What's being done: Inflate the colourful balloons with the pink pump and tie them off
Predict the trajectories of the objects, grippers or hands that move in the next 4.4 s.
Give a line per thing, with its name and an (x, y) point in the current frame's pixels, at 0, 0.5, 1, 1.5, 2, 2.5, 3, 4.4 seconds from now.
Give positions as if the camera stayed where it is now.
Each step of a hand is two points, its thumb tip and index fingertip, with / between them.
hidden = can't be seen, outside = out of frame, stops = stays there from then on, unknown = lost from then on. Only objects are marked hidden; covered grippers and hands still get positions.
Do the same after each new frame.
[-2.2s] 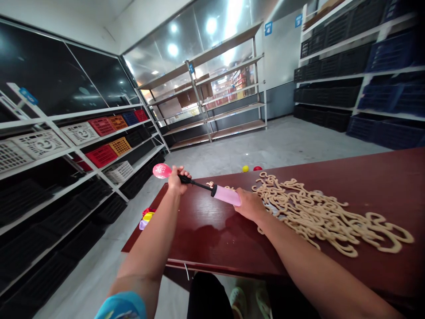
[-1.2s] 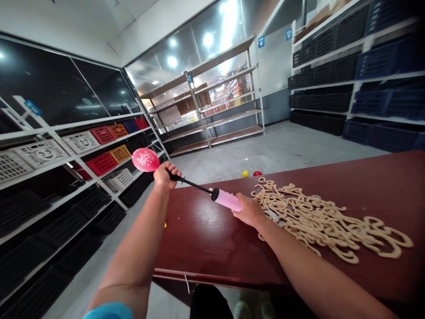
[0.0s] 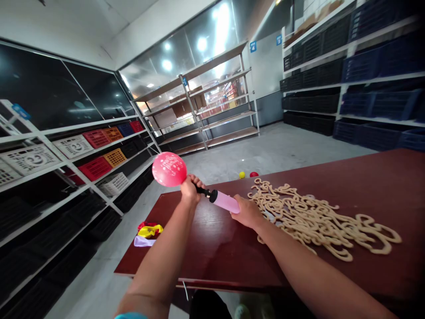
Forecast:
pink birthday balloon: (169, 169) (130, 160) (174, 173) (123, 160) (171, 174) (122, 155) (165, 174) (120, 163)
left hand: (195, 177)/(190, 180) (166, 168)/(161, 170) (198, 180)/(195, 185) (163, 170)/(158, 171) (199, 183)/(194, 187) (164, 167)/(158, 169) (197, 182)/(193, 185) (168, 172)/(162, 175)

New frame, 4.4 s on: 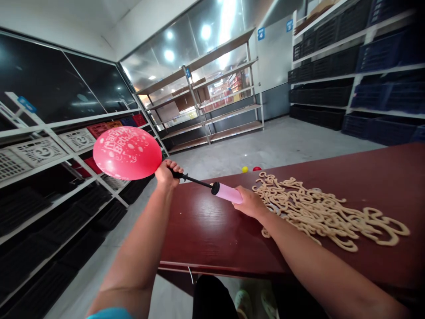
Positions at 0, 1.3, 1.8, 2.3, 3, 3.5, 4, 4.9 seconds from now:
pink birthday balloon: (127, 153) (168, 161) (124, 154) (171, 165) (140, 163) (159, 166) (133, 157) (132, 153)
left hand: (174, 163)/(168, 166) (200, 172)/(196, 176) (172, 165)/(166, 167) (202, 176)/(198, 179) (178, 170)/(174, 173) (194, 175)/(190, 178) (177, 166)/(173, 169) (174, 166)/(170, 168)

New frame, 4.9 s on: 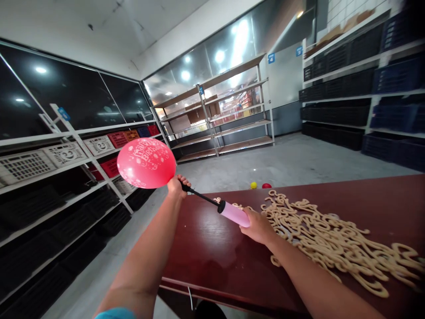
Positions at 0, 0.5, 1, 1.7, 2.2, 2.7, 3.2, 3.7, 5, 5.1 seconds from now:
pink birthday balloon: (147, 163) (171, 174) (149, 165) (145, 166) (175, 173) (139, 171) (168, 185) (181, 202) (232, 185) (238, 183)
pink hand pump: (230, 211) (228, 211) (231, 210) (228, 211) (231, 210) (227, 212) (230, 215) (267, 230) (273, 231) (273, 231)
left hand: (183, 177)/(179, 179) (204, 188)/(200, 190) (184, 180)/(180, 180) (185, 180)/(180, 181) (207, 189)/(203, 190) (181, 183)/(175, 184) (204, 196)/(200, 199) (217, 208)/(213, 211) (232, 223)/(227, 227) (230, 220)/(226, 225)
right hand: (244, 225)/(241, 211) (244, 224)/(241, 212) (246, 223)/(243, 212) (244, 223)/(240, 210) (246, 224)/(244, 214) (245, 224)/(239, 209) (242, 227)/(244, 213) (235, 230)/(227, 217) unknown

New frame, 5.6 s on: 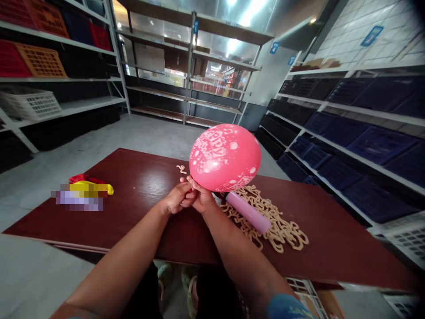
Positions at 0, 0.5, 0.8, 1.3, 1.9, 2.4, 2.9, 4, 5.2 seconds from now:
pink birthday balloon: (225, 158) (197, 146) (166, 140) (169, 147) (179, 146) (194, 151) (184, 151) (194, 152) (194, 156)
short beige string: (199, 180) (199, 180) (199, 180) (201, 177) (211, 176) (189, 183) (189, 183) (193, 182) (174, 177)
left hand: (194, 181)/(191, 190) (183, 174)/(181, 180) (170, 168)/(171, 173) (170, 168)/(173, 174) (173, 169)/(176, 175) (183, 173)/(185, 180) (180, 172)/(183, 180) (188, 175)/(190, 183) (183, 174)/(182, 182)
right hand: (194, 183)/(190, 178) (193, 181)/(194, 176) (211, 174)/(210, 172) (209, 175)/(208, 175) (219, 170)/(220, 164) (194, 182)/(189, 178) (192, 181)/(189, 177) (199, 178)/(198, 178) (192, 162)/(186, 168)

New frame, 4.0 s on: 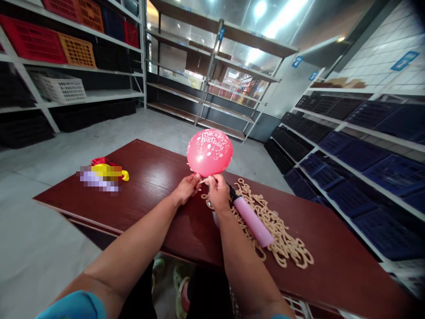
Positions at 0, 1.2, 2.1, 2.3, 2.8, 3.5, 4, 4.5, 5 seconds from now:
pink birthday balloon: (210, 152) (209, 156) (222, 155) (210, 152) (210, 152) (204, 154) (203, 157) stops
short beige string: (205, 181) (188, 173) (196, 175) (194, 176) (195, 176) (197, 179) (201, 179) (197, 178) (196, 178)
left hand: (201, 174)/(201, 181) (196, 172)/(194, 179) (200, 179)/(195, 183) (192, 169)/(190, 177) (197, 178)/(199, 179) (198, 179)/(200, 182) (200, 177)/(203, 187) (197, 175)/(199, 184) (199, 174)/(199, 183)
right hand: (212, 178)/(210, 178) (210, 161)/(202, 166) (204, 179)/(206, 177) (203, 180)/(202, 183) (202, 182)/(194, 180) (199, 182)/(200, 182) (202, 178)/(204, 184) (202, 180)/(200, 182) (200, 181)/(197, 177)

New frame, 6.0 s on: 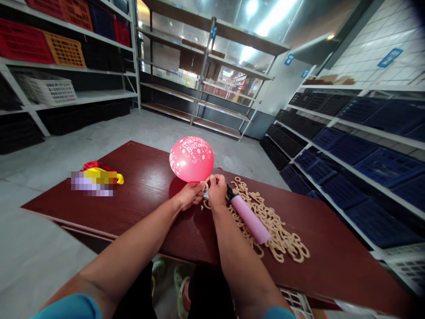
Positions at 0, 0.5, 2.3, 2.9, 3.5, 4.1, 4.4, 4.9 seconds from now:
yellow balloon: (102, 175) (102, 175) (102, 175) (121, 174) (196, 172) (198, 176) (185, 176) (173, 167)
left hand: (207, 183)/(201, 190) (211, 192)/(203, 199) (122, 179)/(131, 171) (124, 162)/(125, 160) (192, 170)/(194, 169) (192, 170)/(205, 182) (185, 167)/(189, 167) (179, 162)/(181, 162)
right hand: (213, 175)/(212, 177) (216, 176)/(215, 178) (203, 180)/(205, 179) (203, 179)/(204, 179) (198, 180)/(202, 171) (203, 177)/(202, 173) (201, 176)/(199, 172) (183, 166)/(182, 161)

